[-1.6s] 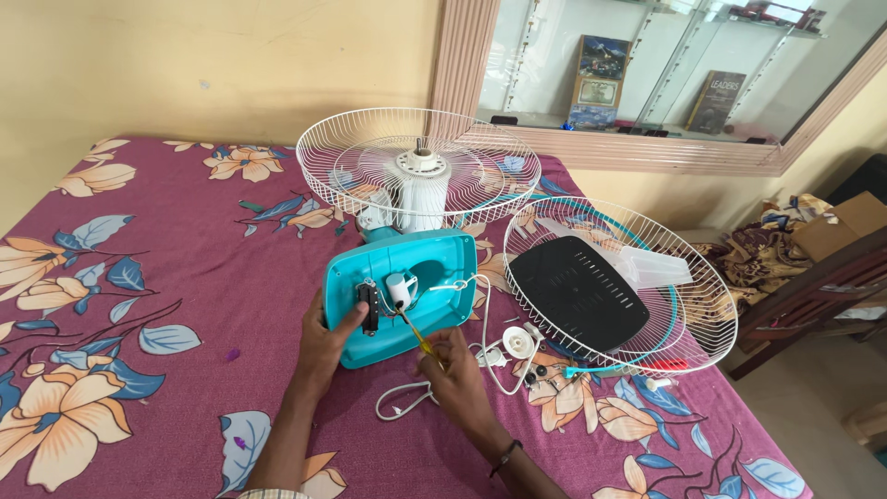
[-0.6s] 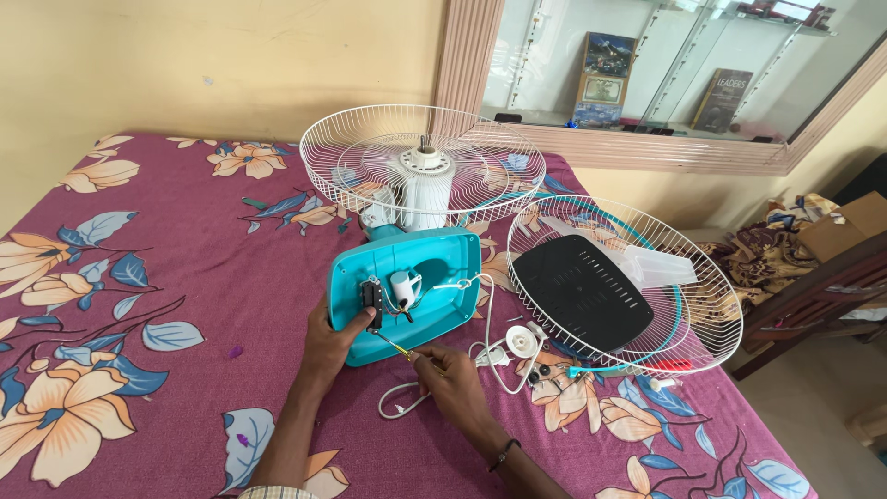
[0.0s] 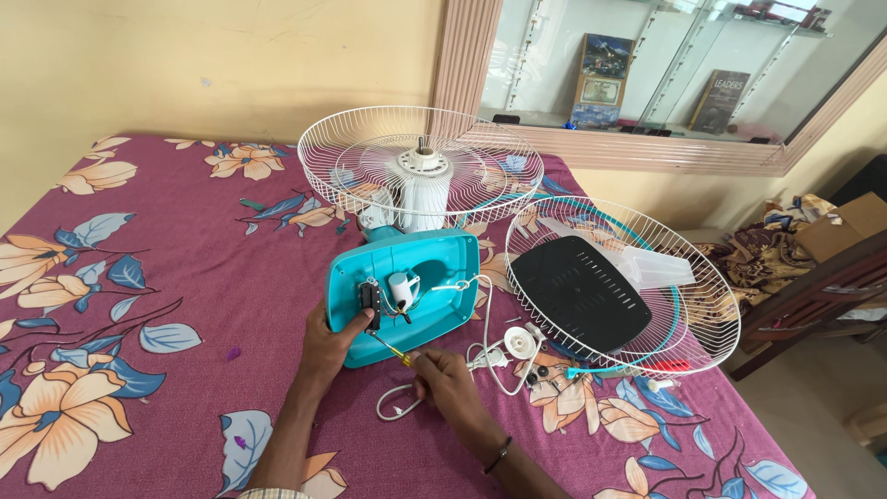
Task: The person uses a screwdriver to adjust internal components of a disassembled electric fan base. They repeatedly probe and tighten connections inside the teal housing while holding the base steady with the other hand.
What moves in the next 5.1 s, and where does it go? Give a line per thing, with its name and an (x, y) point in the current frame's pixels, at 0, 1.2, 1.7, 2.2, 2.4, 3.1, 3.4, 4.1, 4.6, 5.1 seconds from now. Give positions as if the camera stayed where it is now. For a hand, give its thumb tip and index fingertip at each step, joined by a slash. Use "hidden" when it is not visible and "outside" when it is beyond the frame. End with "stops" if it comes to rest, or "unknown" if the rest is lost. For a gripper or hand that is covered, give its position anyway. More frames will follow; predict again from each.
yellow-handled screwdriver: (402, 356) (398, 355) (397, 357) (416, 347) (411, 346) (401, 356) (400, 356) (394, 357) (403, 352) (423, 340)
left hand: (371, 313)/(366, 298) (371, 316)/(363, 294) (371, 314)/(365, 294) (371, 315)/(364, 297) (366, 309)/(358, 289) (343, 299)/(355, 290) (352, 301)/(360, 302) (355, 300)/(361, 301) (361, 301)/(362, 303) (379, 320)/(364, 290)
right hand: (414, 354)/(409, 374) (407, 361)/(406, 354) (404, 375)/(395, 350) (423, 361)/(413, 341) (426, 356)/(412, 348) (416, 359)/(403, 363) (414, 360)/(403, 358) (407, 383)/(399, 359) (416, 376)/(401, 362) (431, 355)/(427, 334)

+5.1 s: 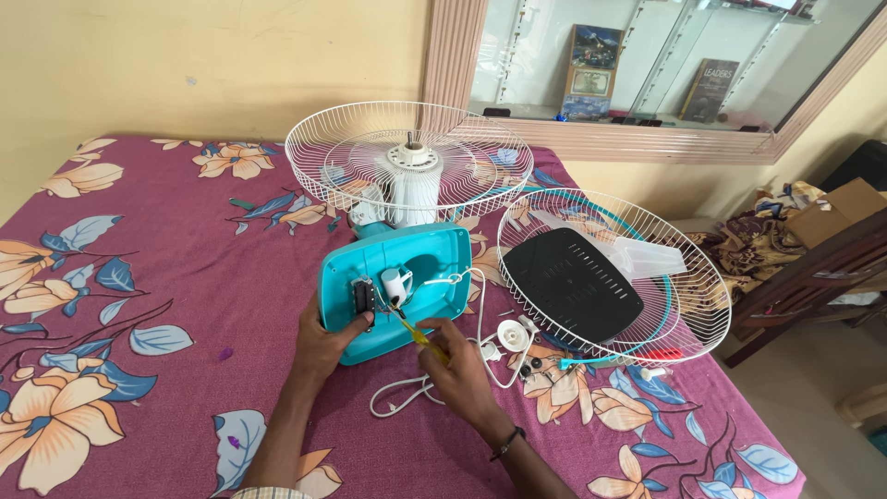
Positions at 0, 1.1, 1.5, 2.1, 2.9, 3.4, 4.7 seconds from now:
yellow-handled screwdriver: (417, 335) (397, 351) (397, 352) (392, 349) (404, 345) (399, 353) (392, 348)
left hand: (372, 317)/(356, 287) (317, 301)/(336, 315) (321, 300)/(335, 318) (327, 299)/(346, 312) (318, 297)/(336, 282) (285, 293)/(321, 276) (315, 296)/(329, 321)
right hand: (426, 350)/(421, 329) (410, 358)/(403, 361) (411, 358)/(402, 358) (403, 362)/(398, 347) (416, 360)/(404, 345) (408, 362)/(398, 352) (413, 368)/(395, 345)

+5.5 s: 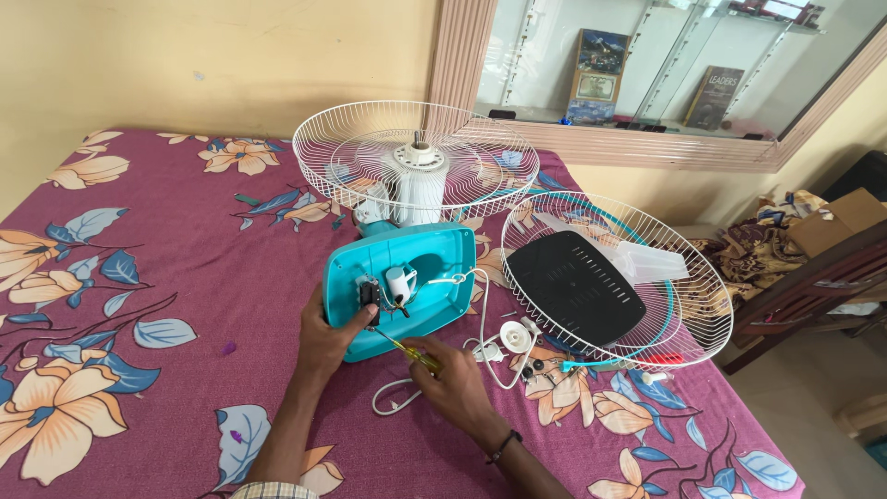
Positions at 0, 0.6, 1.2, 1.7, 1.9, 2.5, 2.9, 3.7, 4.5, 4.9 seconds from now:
left hand: (373, 308)/(359, 282) (361, 301)/(357, 288) (317, 293)/(333, 314) (317, 295)/(343, 311) (318, 299)/(340, 314) (374, 308)/(359, 283) (371, 308)/(359, 285) (324, 297)/(338, 316) (374, 310)/(358, 281) (374, 310)/(359, 284)

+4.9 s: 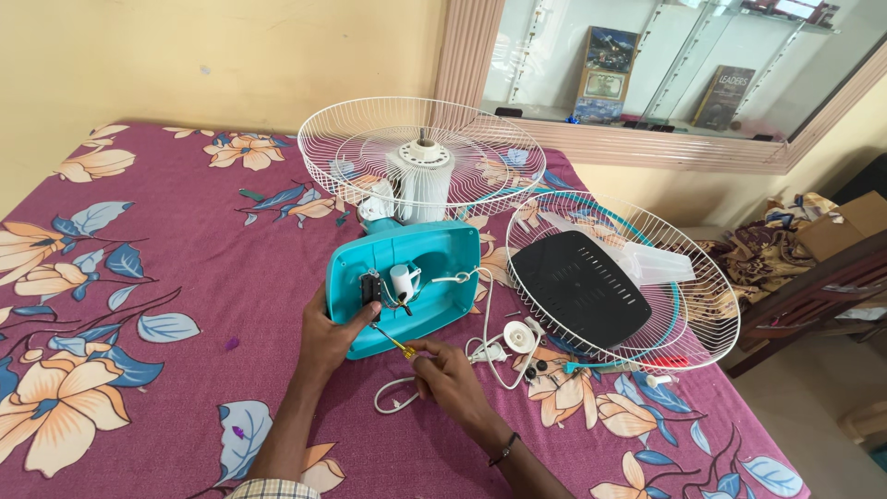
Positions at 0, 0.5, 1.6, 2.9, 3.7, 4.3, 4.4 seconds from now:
left hand: (378, 308)/(363, 281) (360, 292)/(359, 289) (358, 292)/(359, 288) (362, 295)/(358, 288) (360, 292)/(357, 290) (336, 288)/(343, 283) (335, 288)/(343, 282)

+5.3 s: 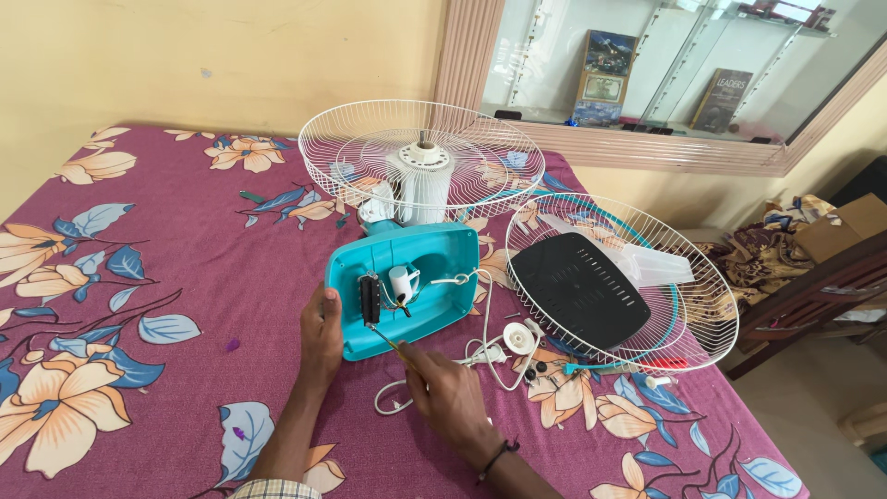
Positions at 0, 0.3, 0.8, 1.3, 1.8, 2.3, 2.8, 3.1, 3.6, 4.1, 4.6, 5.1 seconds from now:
yellow-handled screwdriver: (396, 348) (399, 351) (407, 350) (407, 347) (406, 348) (406, 349) (399, 350) (412, 346) (406, 349) (401, 349) (398, 349) (419, 338)
left hand: (329, 294)/(351, 297) (329, 292)/(352, 295) (327, 294)/(349, 298) (329, 295)/(350, 296) (328, 295)/(350, 298) (328, 292)/(348, 300) (329, 291)/(349, 297) (328, 292)/(349, 299) (328, 294)/(351, 297) (330, 293)/(351, 297) (329, 293)/(352, 293) (327, 292)/(342, 277)
right hand: (412, 369)/(403, 347) (416, 371)/(395, 352) (421, 358)/(410, 350) (421, 353)/(411, 347) (419, 355)/(412, 348) (414, 352)/(409, 340) (415, 369)/(397, 357) (419, 359)/(411, 340) (419, 357)/(412, 347) (412, 364)/(406, 346) (414, 372)/(394, 355) (432, 343)/(424, 333)

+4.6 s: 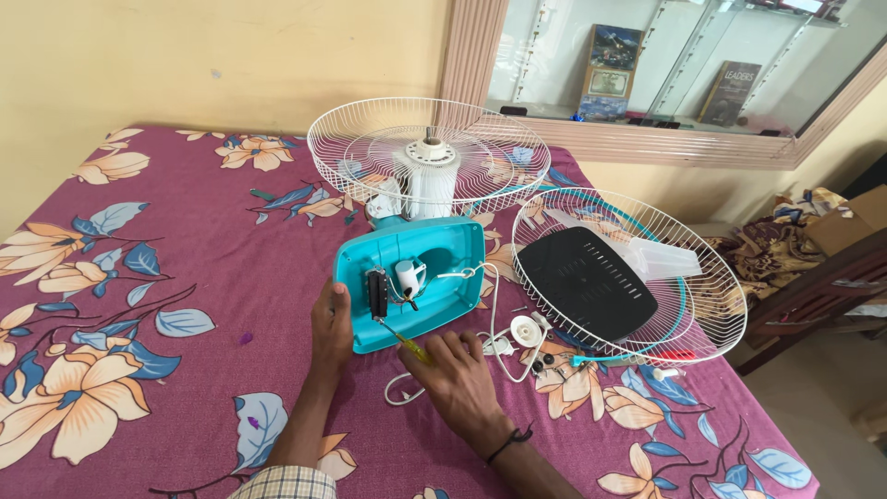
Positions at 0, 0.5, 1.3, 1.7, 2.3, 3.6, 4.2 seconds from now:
yellow-handled screwdriver: (406, 342) (427, 332) (417, 340) (417, 341) (404, 342) (415, 342) (412, 341)
left hand: (338, 287)/(360, 287) (337, 286)/(350, 273) (327, 286)/(341, 307) (328, 287)/(338, 310) (329, 285)/(340, 310) (308, 283)/(343, 279) (313, 287)/(344, 289)
right hand: (422, 365)/(403, 347) (439, 337)/(431, 327) (429, 346)/(420, 337) (429, 347)/(420, 337) (424, 359)/(402, 342) (426, 347)/(418, 339) (424, 347)/(416, 340)

